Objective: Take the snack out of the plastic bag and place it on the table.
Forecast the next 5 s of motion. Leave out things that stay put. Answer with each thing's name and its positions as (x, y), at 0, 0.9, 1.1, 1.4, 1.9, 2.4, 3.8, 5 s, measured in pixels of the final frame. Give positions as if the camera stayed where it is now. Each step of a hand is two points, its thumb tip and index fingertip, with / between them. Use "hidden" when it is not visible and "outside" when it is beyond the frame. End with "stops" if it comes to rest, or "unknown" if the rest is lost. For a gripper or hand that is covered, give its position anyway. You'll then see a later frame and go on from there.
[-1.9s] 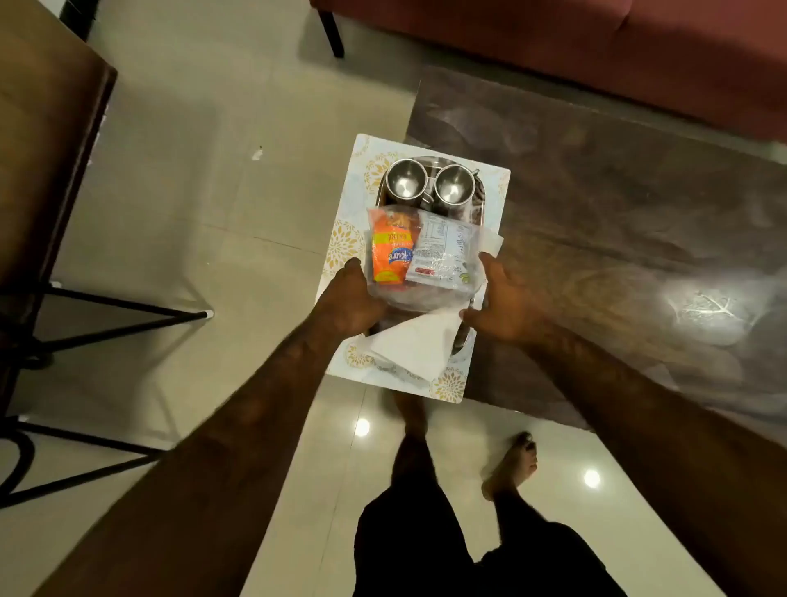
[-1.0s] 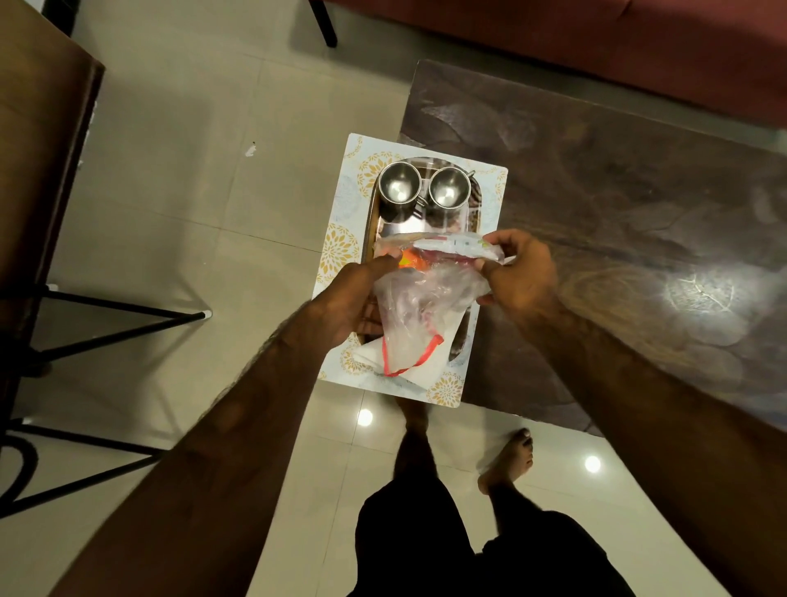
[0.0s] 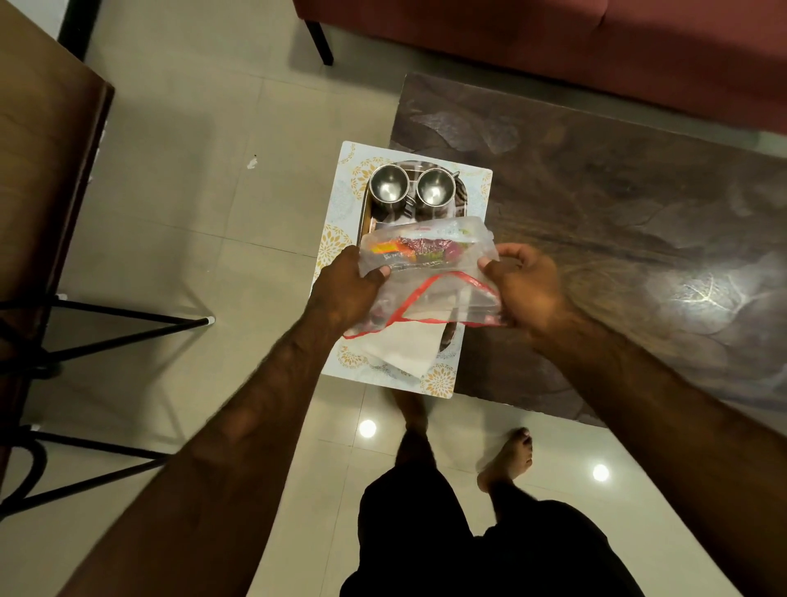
clear plastic zip bag with red seal: (427, 273) (462, 267) (459, 259) (459, 256) (459, 279) (450, 283) (446, 305) (433, 304)
orange Kurkure snack packet: (391, 247) (471, 278) (477, 268) (460, 266) (429, 261) (459, 262) (476, 272) (483, 222)
pink Tedhe Medhe snack packet: (433, 246) (455, 263) (455, 255) (452, 253) (455, 248) (430, 249) hidden hidden
left hand: (388, 263)/(366, 261) (433, 214)/(445, 201) (444, 192)/(444, 180) (446, 188)/(445, 181) (446, 206)/(446, 196) (426, 214)/(426, 205) (450, 260)/(457, 248) (433, 216)/(444, 228)
right hand: (483, 257)/(491, 249) (552, 214)/(555, 189) (540, 251)/(514, 217) (472, 345)/(443, 308) (453, 291)/(433, 259) (410, 298)/(402, 270) (515, 264)/(505, 215) (499, 262)/(509, 246)

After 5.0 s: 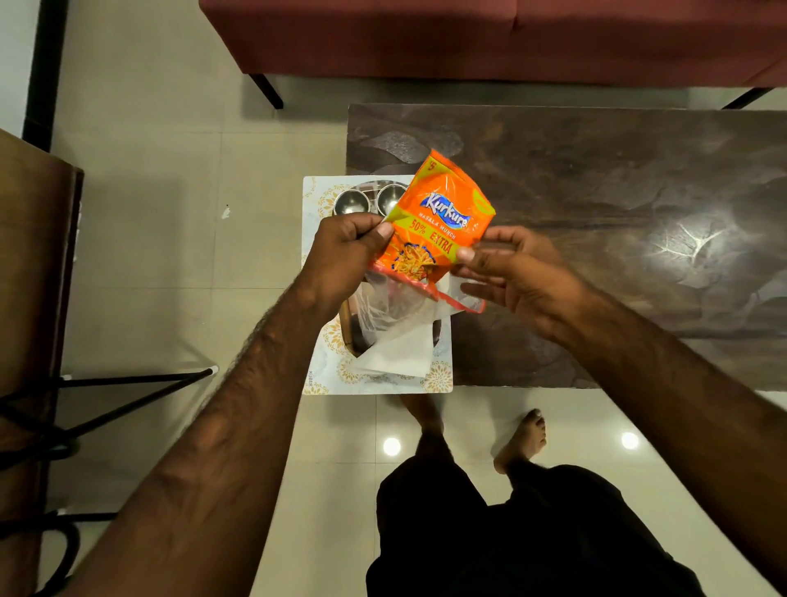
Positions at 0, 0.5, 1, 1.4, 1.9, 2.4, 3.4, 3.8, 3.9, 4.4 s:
clear plastic zip bag with red seal: (406, 305) (424, 273) (405, 255) (406, 268) (397, 263) (402, 242) (399, 256) (372, 275) (377, 272) (383, 264)
orange Kurkure snack packet: (433, 224) (505, 176) (516, 206) (471, 242) stops
pink Tedhe Medhe snack packet: hidden hidden (396, 257) (402, 253) (394, 258) (369, 271) (364, 294) (394, 257) (423, 230) (504, 272)
left hand: (388, 228)/(401, 236) (399, 276)/(403, 229) (348, 274)/(392, 218) (365, 296)/(398, 226) (366, 295)/(382, 219) (377, 302)/(383, 213) (349, 300)/(363, 214) (372, 294)/(366, 210) (370, 286)/(375, 206) (332, 282)/(367, 208)
right hand: (454, 256)/(463, 240) (487, 214)/(500, 191) (515, 217)/(517, 216) (474, 247)/(484, 242) (502, 226)/(498, 212) (389, 287)/(383, 261) (367, 284)/(358, 260) (406, 275)/(393, 231) (438, 244)/(425, 208) (494, 254)/(487, 255)

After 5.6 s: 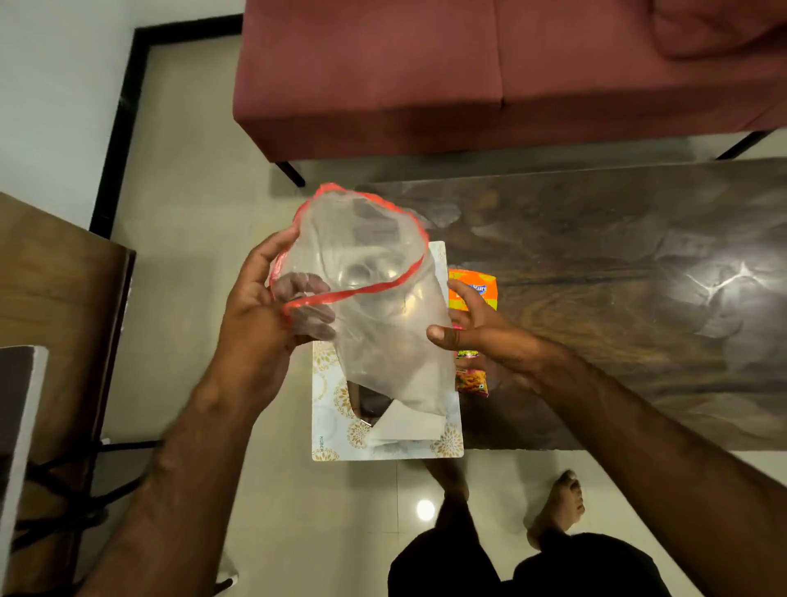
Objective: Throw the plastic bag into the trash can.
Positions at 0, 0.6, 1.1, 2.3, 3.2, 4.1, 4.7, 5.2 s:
clear plastic zip bag with red seal: (369, 295) (483, 313) (524, 339) outside outside outside outside outside
left hand: (315, 308)/(304, 238) (465, 330)/(477, 308) (550, 314)/(538, 273) outside outside outside outside outside
right hand: (420, 335)/(433, 278) (472, 311)/(476, 277) (550, 321)/(550, 310) outside outside outside outside outside

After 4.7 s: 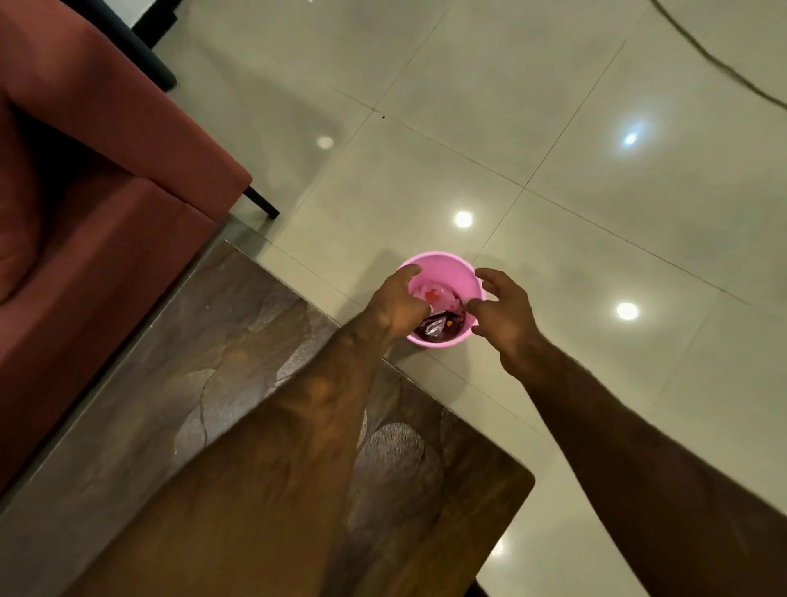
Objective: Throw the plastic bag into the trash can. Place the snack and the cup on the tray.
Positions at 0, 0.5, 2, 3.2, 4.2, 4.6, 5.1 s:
left hand: (425, 309)/(419, 265) (397, 358)/(385, 307) outside outside outside outside outside
right hand: (472, 306)/(477, 273) (426, 343)/(420, 311) outside outside outside outside outside

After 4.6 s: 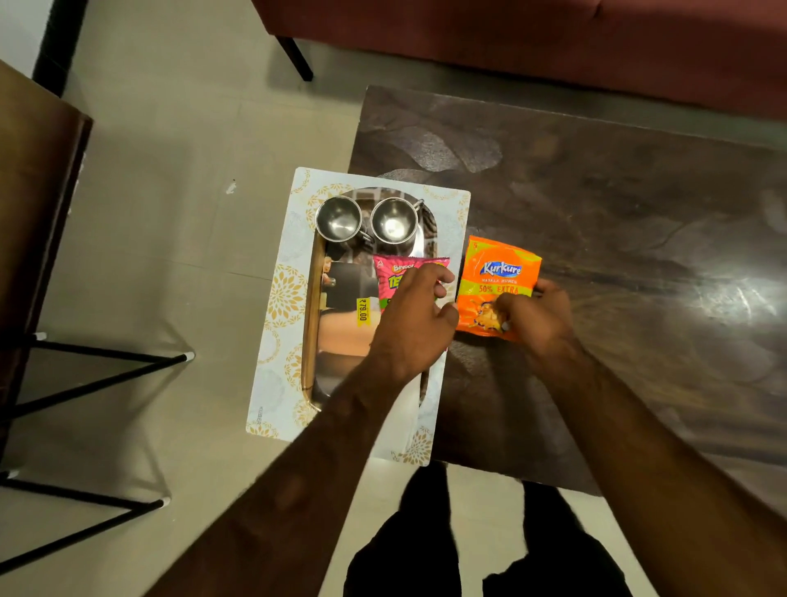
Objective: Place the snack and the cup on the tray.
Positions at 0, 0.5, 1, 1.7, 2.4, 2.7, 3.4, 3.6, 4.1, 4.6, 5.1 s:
orange Kurkure snack packet: (497, 287) (407, 287) (333, 299) (351, 308) stops
white floral tray liner sheet: (360, 314) (360, 314) (360, 314) (360, 314) (375, 310) (373, 309) (281, 314) (280, 309) (216, 292) (270, 218) (565, 175)
steel serving tray: (369, 304) (369, 304) (369, 304) (369, 304) (372, 307) (375, 310) (392, 327) stops
left hand: (452, 306)/(452, 279) (392, 303)/(377, 271) (322, 315)/(313, 295) (285, 314)/(294, 301) (278, 317)/(265, 306) (287, 307)/(281, 296) (201, 292)/(205, 273) (192, 293)/(198, 271) (8, 278)/(37, 222) outside outside
right hand: (501, 307)/(507, 289) (416, 311)/(431, 278) (342, 332)/(351, 289) (444, 310)/(442, 294) (429, 314)/(419, 299) (430, 311)/(420, 300) (467, 306)/(460, 301) (417, 230)/(399, 180) (166, 153)/(125, 141) unknown

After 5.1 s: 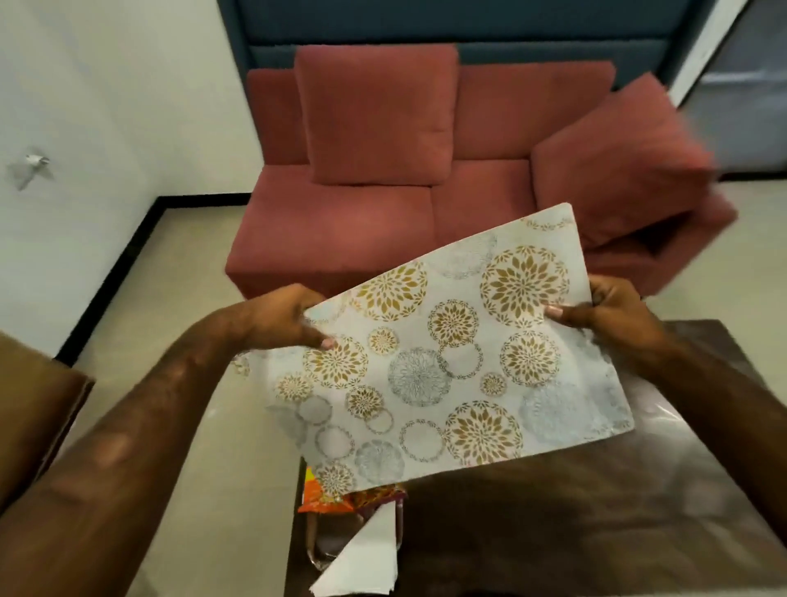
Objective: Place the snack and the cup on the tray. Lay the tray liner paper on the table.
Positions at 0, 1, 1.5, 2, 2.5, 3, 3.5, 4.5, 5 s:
orange Kurkure snack packet: (322, 495) (322, 495) (322, 495) (322, 495) (322, 495) (322, 495) (322, 495) (322, 495) (380, 460)
pink Tedhe Medhe snack packet: (379, 499) (379, 499) (379, 499) (379, 499) (379, 499) (379, 499) (379, 499) (379, 499) (430, 457)
white floral tray liner sheet: (430, 367) (607, 414) (577, 416) (578, 414) (573, 415) (584, 402) stops
steel serving tray: (350, 523) (350, 523) (350, 523) (350, 523) (350, 523) (350, 523) (350, 523) (350, 523) (406, 458)
left hand: (337, 346)/(342, 334) (544, 379)/(536, 371) (528, 381)/(523, 374) (557, 395)/(540, 360) (563, 421)/(547, 383) (512, 433)/(514, 427) (319, 474)/(323, 465) (311, 514)/(317, 504) (309, 517)/(308, 508)
right hand: (556, 317)/(550, 301) (729, 372)/(731, 368) (674, 376)/(673, 373) (666, 384)/(679, 355) (648, 413)/(656, 378) (584, 425)/(575, 399) (453, 467)/(442, 462) (406, 475)/(392, 466) (460, 468)/(445, 463)

